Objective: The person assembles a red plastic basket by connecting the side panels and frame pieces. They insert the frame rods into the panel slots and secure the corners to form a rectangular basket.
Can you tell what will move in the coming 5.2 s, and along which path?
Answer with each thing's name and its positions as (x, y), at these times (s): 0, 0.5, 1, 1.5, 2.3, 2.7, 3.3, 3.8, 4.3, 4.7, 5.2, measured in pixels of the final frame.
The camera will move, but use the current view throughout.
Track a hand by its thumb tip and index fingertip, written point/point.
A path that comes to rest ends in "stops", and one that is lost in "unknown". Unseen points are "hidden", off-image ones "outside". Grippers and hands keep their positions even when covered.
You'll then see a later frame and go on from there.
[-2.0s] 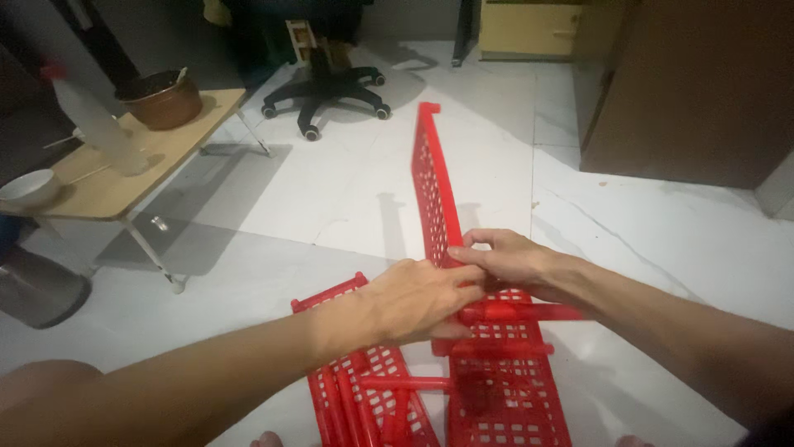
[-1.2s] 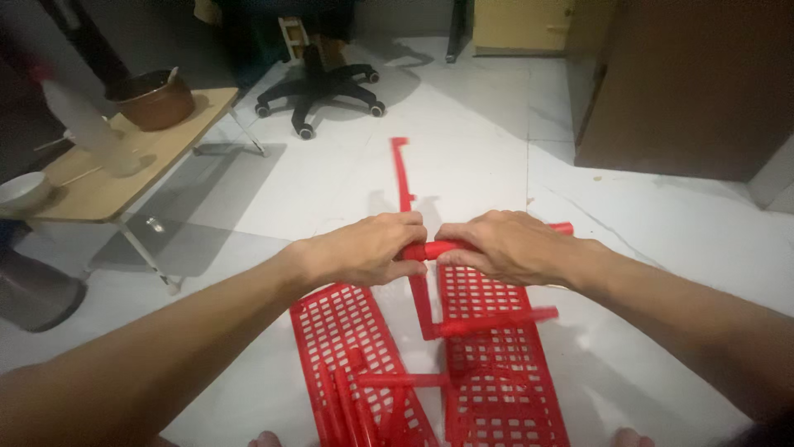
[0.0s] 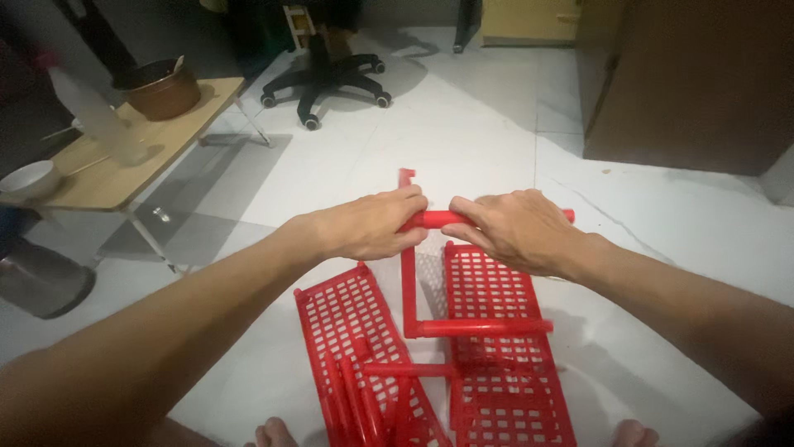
red perforated plastic panel: (408, 255) (402, 253) (403, 255) (397, 241) (397, 213) (401, 217) (416, 177) (371, 174) (384, 203) (376, 192) (398, 227)
red plastic rod: (494, 219) (485, 234) (485, 236) (516, 258) (510, 375) stops
red plastic rod: (484, 328) (467, 338) (473, 335) (465, 286) (491, 219) (495, 248) (495, 247) (522, 291) (498, 353) (459, 380) (459, 380)
left hand: (425, 231)/(410, 228) (422, 241)/(407, 231) (419, 244)/(405, 235) (394, 206)/(383, 201) (384, 162)/(374, 158) (403, 167)/(391, 140) (424, 255)/(420, 226) (393, 203)/(375, 178) (361, 144)/(345, 125) (296, 69)/(293, 78) (382, 175)/(357, 108)
right hand: (445, 235)/(462, 226) (434, 215)/(444, 245) (438, 229)/(459, 248) (468, 250)/(491, 275) (469, 282)/(480, 282) (453, 278)/(452, 259) (443, 244)/(449, 243) (487, 287)/(487, 273) (498, 335)/(500, 327) (465, 293)/(469, 264) (444, 270)/(450, 270)

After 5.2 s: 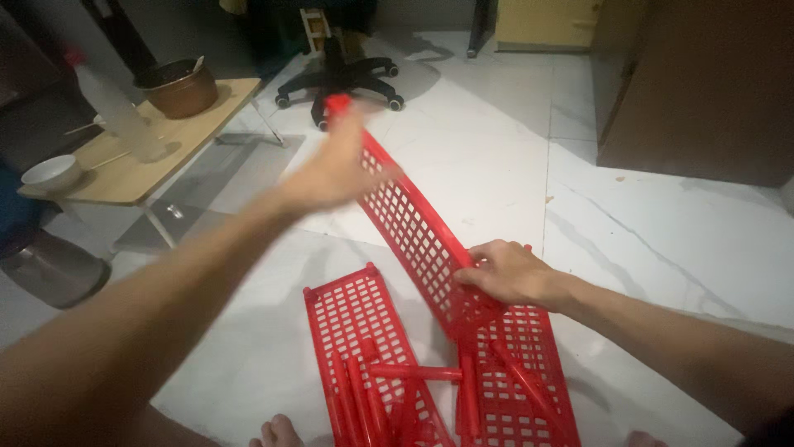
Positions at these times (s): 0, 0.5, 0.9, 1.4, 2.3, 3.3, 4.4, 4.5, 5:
red perforated plastic panel: (412, 230) (430, 230) (435, 232) (415, 260) (414, 256) (413, 254) (416, 256) (417, 255) (414, 263)
red plastic rod: (528, 385) (528, 385) (528, 385) (531, 383) (504, 292) (508, 218) (508, 199) (509, 198) (500, 222)
left hand: (398, 177)/(374, 110) (469, 305)/(435, 223) (446, 272)/(426, 242) (430, 258)/(412, 192) (418, 229)/(407, 215) (422, 219)/(413, 213) (424, 216)/(436, 215) (423, 216)/(427, 212) (427, 237)/(428, 218)
right hand: (457, 274)/(463, 274) (455, 223)/(449, 249) (459, 216)/(447, 249) (512, 381)/(504, 375) (488, 293)/(488, 276) (454, 216)/(449, 202) (446, 213)/(449, 192) (444, 210)/(450, 196) (442, 211)/(456, 236)

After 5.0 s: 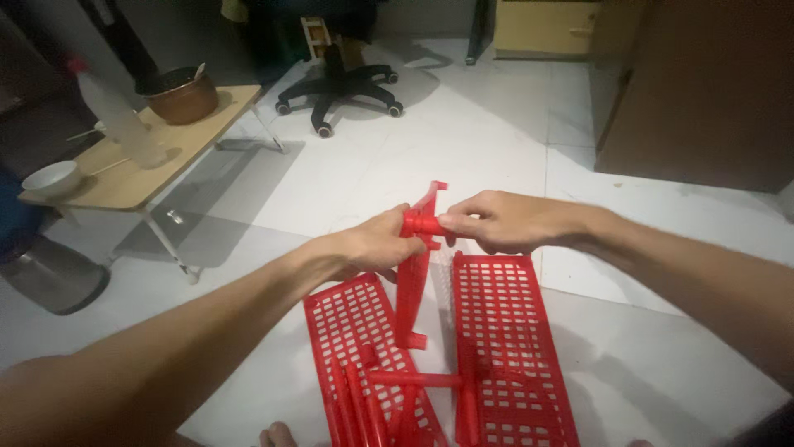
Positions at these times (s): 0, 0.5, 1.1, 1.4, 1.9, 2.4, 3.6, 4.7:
red perforated plastic panel: (413, 271) (413, 270) (415, 262) (415, 268) (409, 269) (411, 256) (371, 182) (403, 189)
red plastic rod: (496, 230) (502, 244) (496, 214) (496, 225) (495, 245) (482, 208) (418, 92) (486, 119)
red plastic rod: (469, 391) (469, 391) (469, 391) (469, 391) (469, 391) (469, 391) (469, 391) (465, 374)
left hand: (425, 245)/(427, 226) (428, 243)/(430, 233) (417, 227)/(423, 224) (419, 234)/(419, 222) (413, 243)/(417, 223) (410, 220)/(416, 218) (378, 231)/(377, 207) (406, 241)/(398, 218)
right hand: (440, 220)/(454, 244) (445, 230)/(464, 259) (444, 216)/(453, 212) (441, 217)/(462, 240) (438, 216)/(467, 257) (447, 219)/(466, 206) (469, 325)/(463, 321) (477, 346)/(481, 335)

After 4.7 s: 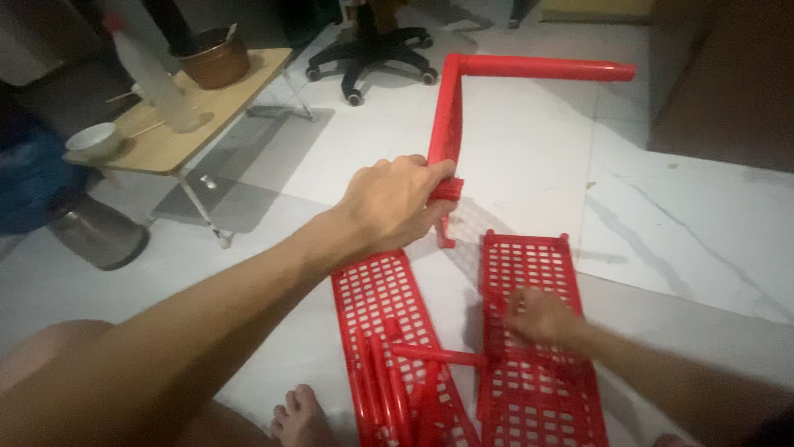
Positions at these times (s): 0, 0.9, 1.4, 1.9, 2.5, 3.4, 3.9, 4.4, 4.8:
red perforated plastic panel: (444, 149) (447, 129) (468, 133) (446, 137) (444, 137) (458, 140) (448, 140) (456, 142) (412, 135)
red plastic rod: (548, 68) (531, 34) (582, 66) (536, 47) (531, 46) (563, 67) (542, 62) (561, 77) (484, 41)
red plastic rod: (495, 348) (577, 200) (573, 198) (574, 186) (565, 186) (552, 211) (544, 202) (539, 215) (506, 167)
left hand: (445, 206)/(437, 181) (458, 173)/(442, 160) (455, 184)/(452, 161) (459, 186)/(452, 170) (460, 188)/(454, 173) (477, 211)/(463, 161) (470, 208)/(455, 170) (471, 221)/(456, 179) (432, 192)/(409, 175)
right hand: (506, 321)/(512, 310) (537, 199)/(531, 188) (515, 202)/(513, 184) (524, 196)/(520, 173) (528, 201)/(524, 175) (503, 203)/(501, 205) (494, 208)/(504, 195) (490, 207)/(494, 221) (584, 146)/(546, 183)

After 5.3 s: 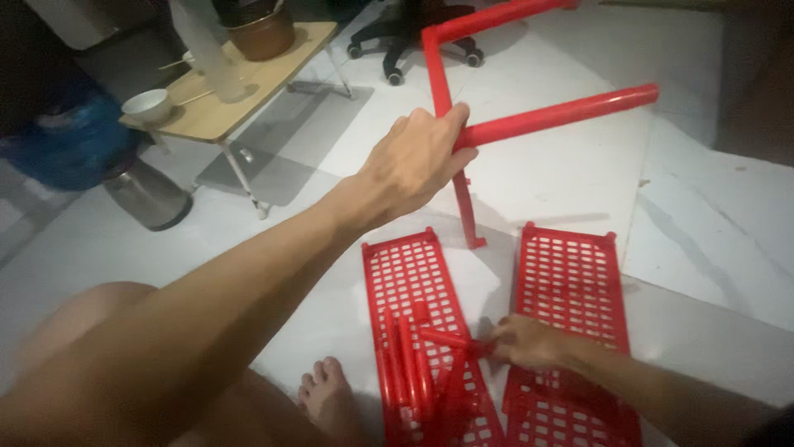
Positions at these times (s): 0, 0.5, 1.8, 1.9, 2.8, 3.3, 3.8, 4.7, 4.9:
red perforated plastic panel: (449, 137) (466, 150) (510, 204) (526, 212) (540, 239) (505, 243) (505, 236) (488, 234) (483, 234)
red plastic rod: (506, 14) hidden (480, 89) (516, 110) (537, 178) (550, 222) (545, 212) stops
red plastic rod: (561, 114) (522, 38) (489, 27) (504, 49) (559, 138) (548, 150) (529, 142) hidden hidden
red plastic rod: (462, 341) (474, 348) (632, 282) (626, 273) (601, 207) (641, 145) (630, 130) (607, 143) (598, 147)
left hand: (472, 153)/(457, 126) (461, 80)/(448, 59) (454, 96)/(412, 42) (499, 138)/(471, 70) (577, 266)/(563, 246) (523, 200)/(512, 177) (512, 186)/(489, 170) (503, 182)/(481, 173) (495, 180)/(477, 173)
right hand: (490, 359)/(482, 358) (501, 385)/(497, 378) (539, 248)/(542, 253) (544, 239)/(550, 243) (558, 182)/(544, 195) (665, 89)/(660, 113) (665, 93)/(663, 112) (626, 143)/(629, 143) (599, 160)/(596, 137)

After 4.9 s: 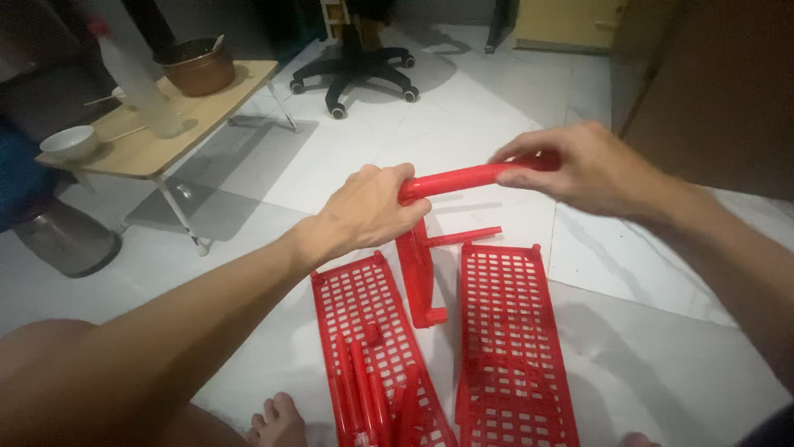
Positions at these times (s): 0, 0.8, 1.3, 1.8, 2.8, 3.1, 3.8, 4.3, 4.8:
red perforated plastic panel: (414, 255) (410, 250) (409, 255) (412, 261) (408, 271) (416, 256) (407, 236) (402, 232) (401, 203)
red plastic rod: (464, 236) (467, 237) (469, 244) (472, 241) (471, 246) (471, 237) (461, 225) (451, 227) (452, 230)
red plastic rod: (486, 175) (486, 184) (488, 195) (496, 208) (504, 223) (495, 208) (482, 204) (488, 200) (483, 156)
left hand: (420, 206)/(405, 200) (410, 209)/(406, 202) (415, 206)/(411, 195) (424, 214)/(425, 192) (431, 220)/(426, 213) (429, 216)/(417, 170) (408, 250)/(393, 265) (408, 245)/(390, 251) (395, 252)/(385, 217)
right hand: (502, 184)/(500, 165) (479, 197)/(483, 177) (471, 196)/(474, 191) (466, 202)/(477, 215) (459, 210)/(491, 247) (462, 210)/(481, 220) (421, 361)/(403, 348) outside/(389, 430) (412, 423)/(415, 414)

